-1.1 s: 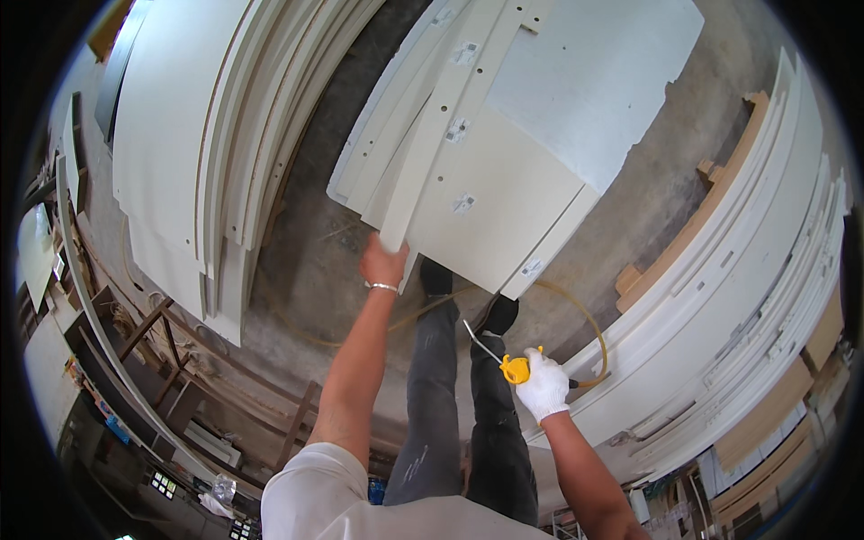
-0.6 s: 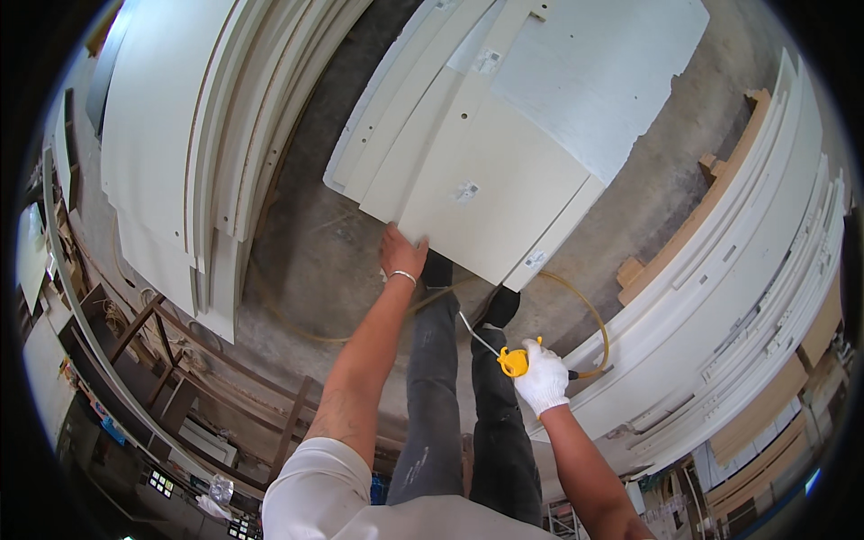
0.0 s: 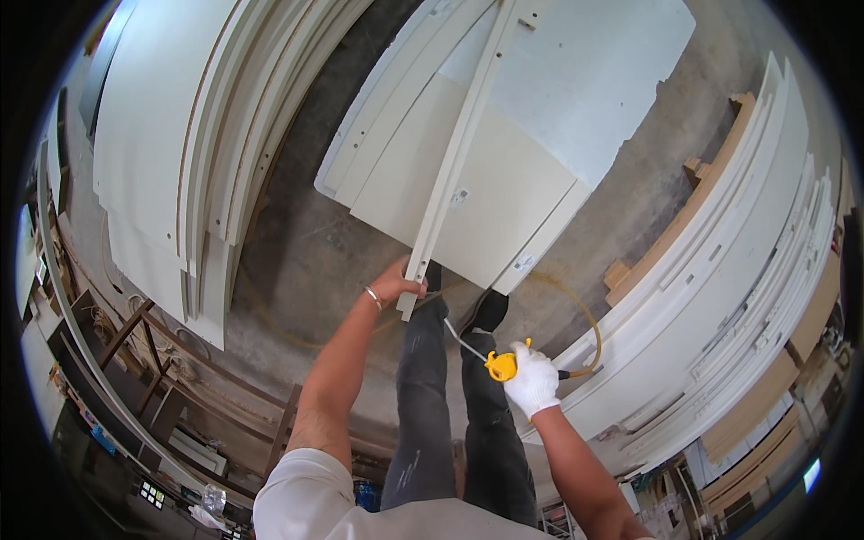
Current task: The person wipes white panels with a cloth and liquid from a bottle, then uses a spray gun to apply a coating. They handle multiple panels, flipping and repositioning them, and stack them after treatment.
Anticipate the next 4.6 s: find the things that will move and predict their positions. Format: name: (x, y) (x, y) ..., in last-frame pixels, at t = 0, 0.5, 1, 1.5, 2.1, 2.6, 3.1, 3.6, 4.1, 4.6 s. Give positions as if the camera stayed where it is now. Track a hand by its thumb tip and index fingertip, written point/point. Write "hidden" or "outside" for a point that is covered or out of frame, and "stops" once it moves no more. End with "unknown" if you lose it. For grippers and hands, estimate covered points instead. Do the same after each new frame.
pair of long narrow white boards: (466, 128) (460, 126) (438, 120) (447, 121) (510, 139) (513, 135) (535, 163) (532, 144) (534, 136) (542, 137)
yellow spray gun with hose: (502, 366) (507, 361) (513, 363) (508, 366) (577, 338) (541, 356) (578, 373) (539, 365) (521, 367) (537, 355)
left hand: (423, 291)/(424, 268) (425, 279)/(426, 261) (409, 267)/(397, 251) (420, 284)/(394, 272) (502, 320)/(504, 302) (519, 308)/(509, 300) (552, 361)/(539, 343) (479, 295)/(462, 288) (487, 256)/(472, 224) (490, 267)/(478, 242)
right hand: (510, 368)/(516, 347) (516, 363)/(521, 343) (520, 367)/(525, 347) (517, 368)/(522, 348) (567, 342)/(578, 332) (538, 363)/(549, 346) (567, 375)/(581, 362) (535, 369)/(547, 354) (524, 371)/(533, 355) (535, 362)/(549, 343)

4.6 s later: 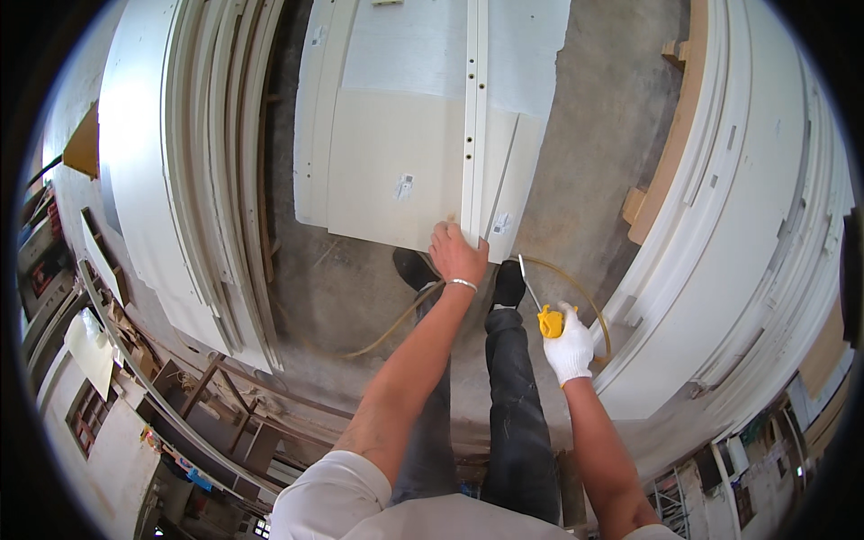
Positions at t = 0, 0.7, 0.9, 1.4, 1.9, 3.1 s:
pair of long narrow white boards: (475, 92) (451, 82) (452, 87) (429, 90) (392, 73) (357, 215)
yellow spray gun with hose: (551, 321) (537, 322) (558, 303) (581, 191) (594, 320) (542, 460)
left hand: (476, 240)/(454, 219) (457, 258)/(438, 250) (441, 263)/(434, 248) (406, 259)/(434, 268) (406, 304)/(415, 294) (374, 426)/(343, 390)
right hand: (548, 329)/(562, 305) (549, 331)/(555, 326) (554, 317)/(560, 314) (570, 210)/(581, 216) (578, 338)/(586, 332) (570, 473)/(569, 453)

